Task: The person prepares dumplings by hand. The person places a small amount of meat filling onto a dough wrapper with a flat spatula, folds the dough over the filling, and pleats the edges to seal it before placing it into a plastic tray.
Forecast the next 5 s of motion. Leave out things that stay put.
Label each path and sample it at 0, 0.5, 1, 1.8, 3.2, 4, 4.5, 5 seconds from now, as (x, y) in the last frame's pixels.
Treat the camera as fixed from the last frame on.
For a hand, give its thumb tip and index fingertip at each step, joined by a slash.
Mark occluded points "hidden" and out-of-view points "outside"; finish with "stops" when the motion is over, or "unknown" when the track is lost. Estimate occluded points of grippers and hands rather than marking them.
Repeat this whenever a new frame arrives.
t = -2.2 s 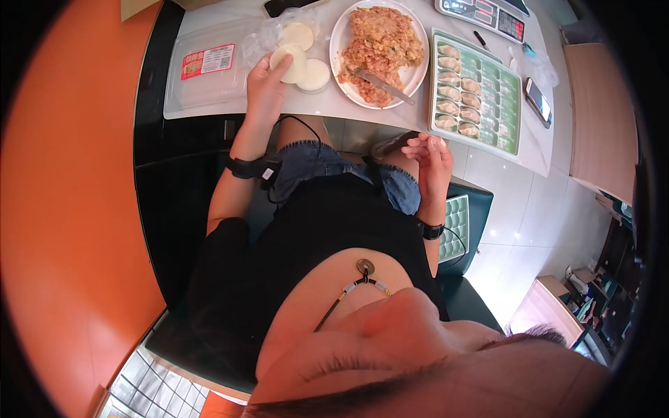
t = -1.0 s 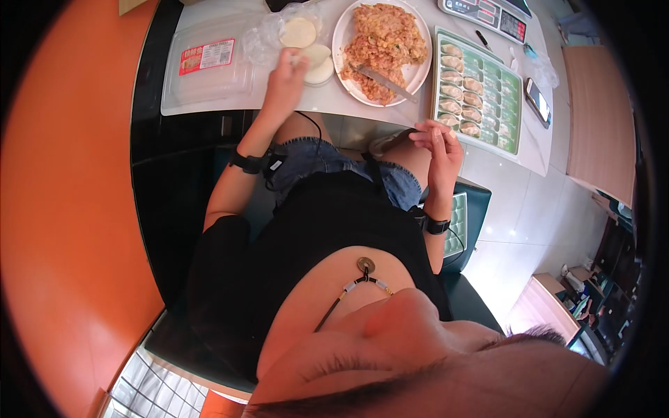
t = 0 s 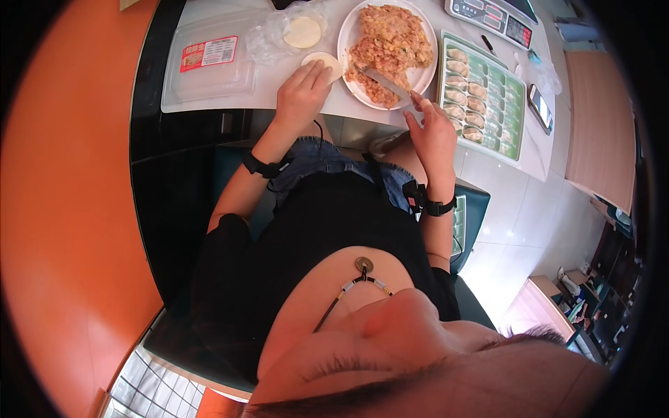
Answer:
round dough wrapper: (324, 67) (300, 52) (323, 67) (332, 100) (346, 92) (344, 93) (341, 92) (334, 96)
flat metal spatula: (393, 87) (394, 88) (405, 92) (396, 102) (379, 103) (382, 111) (367, 122) (377, 109)
left hand: (326, 76)/(330, 67) (282, 41)/(297, 34) (324, 73)/(323, 58) (320, 86)/(335, 82) (332, 82)/(347, 74) (329, 81)/(346, 74) (326, 82)/(342, 77) (315, 85)/(333, 78)
right hand: (408, 110)/(415, 93) (405, 99)/(407, 87) (407, 97)/(407, 90) (401, 111)/(399, 103) (389, 121)/(387, 112) (393, 122)/(393, 112) (377, 146)/(371, 127) (392, 138)/(393, 119)

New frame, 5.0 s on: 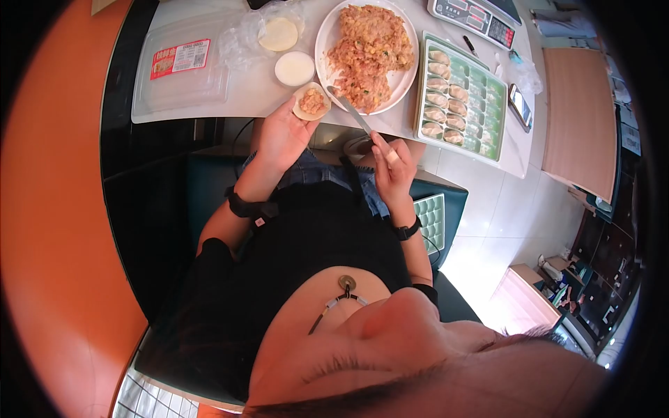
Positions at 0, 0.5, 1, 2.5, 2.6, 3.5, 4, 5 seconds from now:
round dough wrapper: (311, 102) (329, 103) (339, 108) (341, 88) (343, 87) (350, 100) (324, 79) (248, 74)
flat metal spatula: (356, 116) (368, 121) (384, 108) (379, 113) (380, 109) (387, 101) (389, 102) (392, 105)
left hand: (291, 91)/(311, 83) (310, 85)/(333, 83) (319, 80)/(348, 82) (316, 69)/(342, 65) (317, 68)/(343, 64) (333, 78)/(357, 74) (297, 60)/(323, 55) (212, 70)/(244, 52)
right hand: (373, 145)/(375, 126) (395, 144)/(390, 133) (415, 101)/(407, 101) (397, 139)/(396, 127) (405, 140)/(407, 126) (428, 94)/(422, 91) (461, 127)/(462, 122) (307, 95)/(281, 71)

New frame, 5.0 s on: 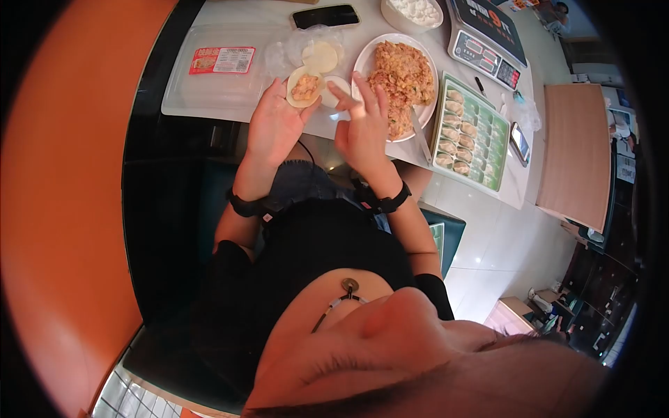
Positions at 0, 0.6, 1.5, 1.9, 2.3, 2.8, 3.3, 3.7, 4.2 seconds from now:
round dough wrapper: (305, 87) (344, 99) (382, 126) (381, 130) (394, 122) (394, 122) (398, 126) (400, 131) (403, 131)
left hand: (274, 76)/(303, 66) (313, 79)/(348, 76) (392, 134)/(392, 110) (391, 136)/(385, 97) (386, 131)/(386, 98) (379, 120)/(375, 110) (389, 119)/(387, 114) (395, 121)/(391, 116) (404, 127)/(400, 119)
right hand: (351, 116)/(336, 91) (369, 129)/(365, 130) (391, 124)/(400, 117) (394, 129)/(397, 115) (406, 120)/(408, 114) (409, 120)/(409, 115) (410, 125)/(410, 122) (411, 129)/(412, 126) (413, 131)/(413, 128)

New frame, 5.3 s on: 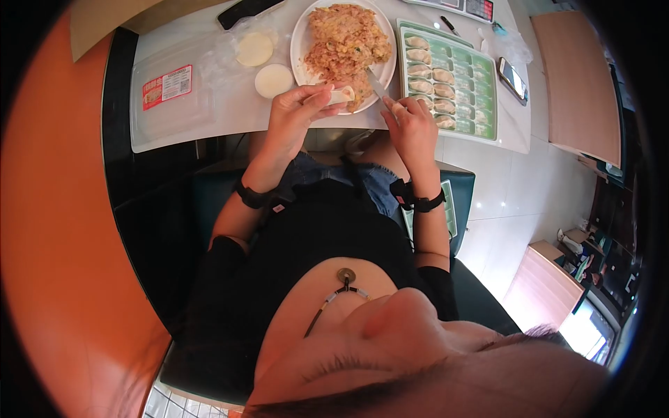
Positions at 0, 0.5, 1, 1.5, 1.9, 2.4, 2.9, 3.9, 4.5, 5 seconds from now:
round dough wrapper: (338, 96) (317, 89) (315, 87) (313, 87) (316, 89) (309, 85) (313, 82) (343, 106) (345, 109) (351, 116)
flat metal spatula: (380, 92) (380, 90) (400, 110) (371, 94) (371, 96) (360, 93) (368, 88) (358, 95) stops
left hand: (323, 90)/(334, 84) (315, 85)/(319, 73) (313, 83)/(316, 71) (320, 87)/(319, 72) (323, 88)/(323, 73) (321, 85)/(317, 68) (311, 81)/(309, 67) (331, 100)/(337, 94) (337, 106)/(342, 94) (347, 105)/(341, 91)
right hand: (388, 111)/(387, 96) (394, 99)/(395, 91) (406, 100)/(405, 99) (397, 101)/(397, 92) (394, 105)/(394, 95) (380, 102)/(381, 95) (383, 91)/(384, 88) (359, 105)/(365, 99) (351, 106)/(355, 100) (363, 113)/(333, 74)

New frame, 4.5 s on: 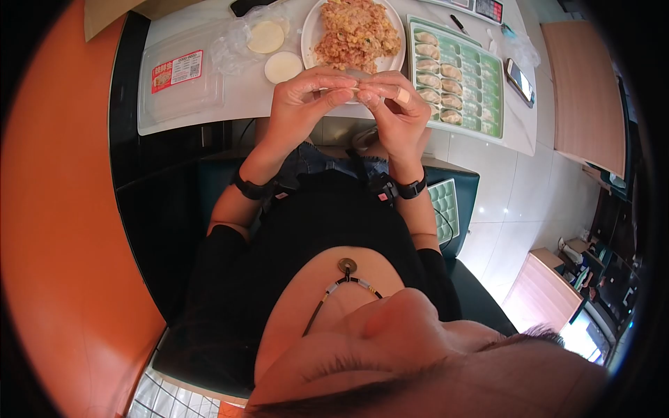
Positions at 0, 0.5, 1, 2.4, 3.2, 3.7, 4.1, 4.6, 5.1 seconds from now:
round dough wrapper: (353, 93) (359, 101) (388, 97) (400, 113) (394, 111) (410, 94) (415, 100) (408, 89) (409, 93)
left hand: (345, 90)/(351, 79) (355, 89)/(350, 76) (362, 95)/(360, 56) (395, 101)/(439, 77) (393, 88)/(409, 35) (385, 95)/(387, 81) (393, 94)/(393, 82) (386, 78)/(393, 67) (396, 87)/(399, 76)
right hand: (359, 91)/(363, 84) (371, 95)/(342, 58) (402, 89)/(378, 79) (405, 98)/(380, 92) (400, 92)/(384, 78) (425, 83)/(402, 76) (431, 89)/(403, 75) (413, 102)/(422, 96) (415, 98)/(424, 96)

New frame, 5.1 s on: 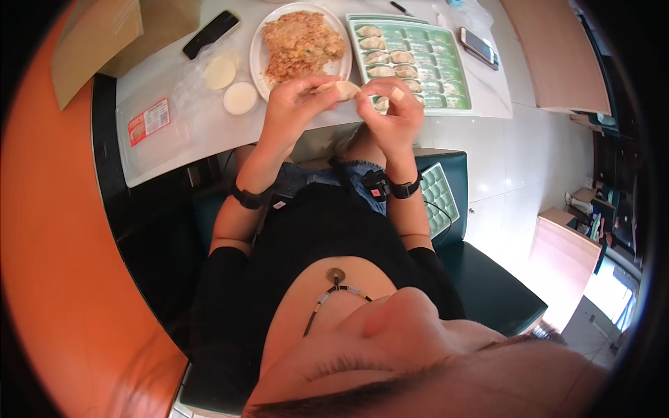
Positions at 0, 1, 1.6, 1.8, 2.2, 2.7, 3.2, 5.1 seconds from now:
round dough wrapper: (344, 90) (400, 41) (395, 45) stops
round dough wrapper: hidden (218, 72) (218, 72) (219, 70) (222, 72) (240, 98) (231, 93) (240, 94)
left hand: (336, 88)/(339, 76) (201, 92)/(194, 76) (215, 86)/(211, 74) (220, 81)/(218, 70) (217, 75)/(215, 73) (247, 105)/(246, 91) (232, 96)/(231, 86) (238, 98)/(235, 90)
right hand: (359, 93)/(366, 89) (410, 35)/(409, 32) (407, 40)/(406, 32) (410, 45)/(405, 36) (393, 83)/(387, 78) (396, 103)/(393, 101) unknown

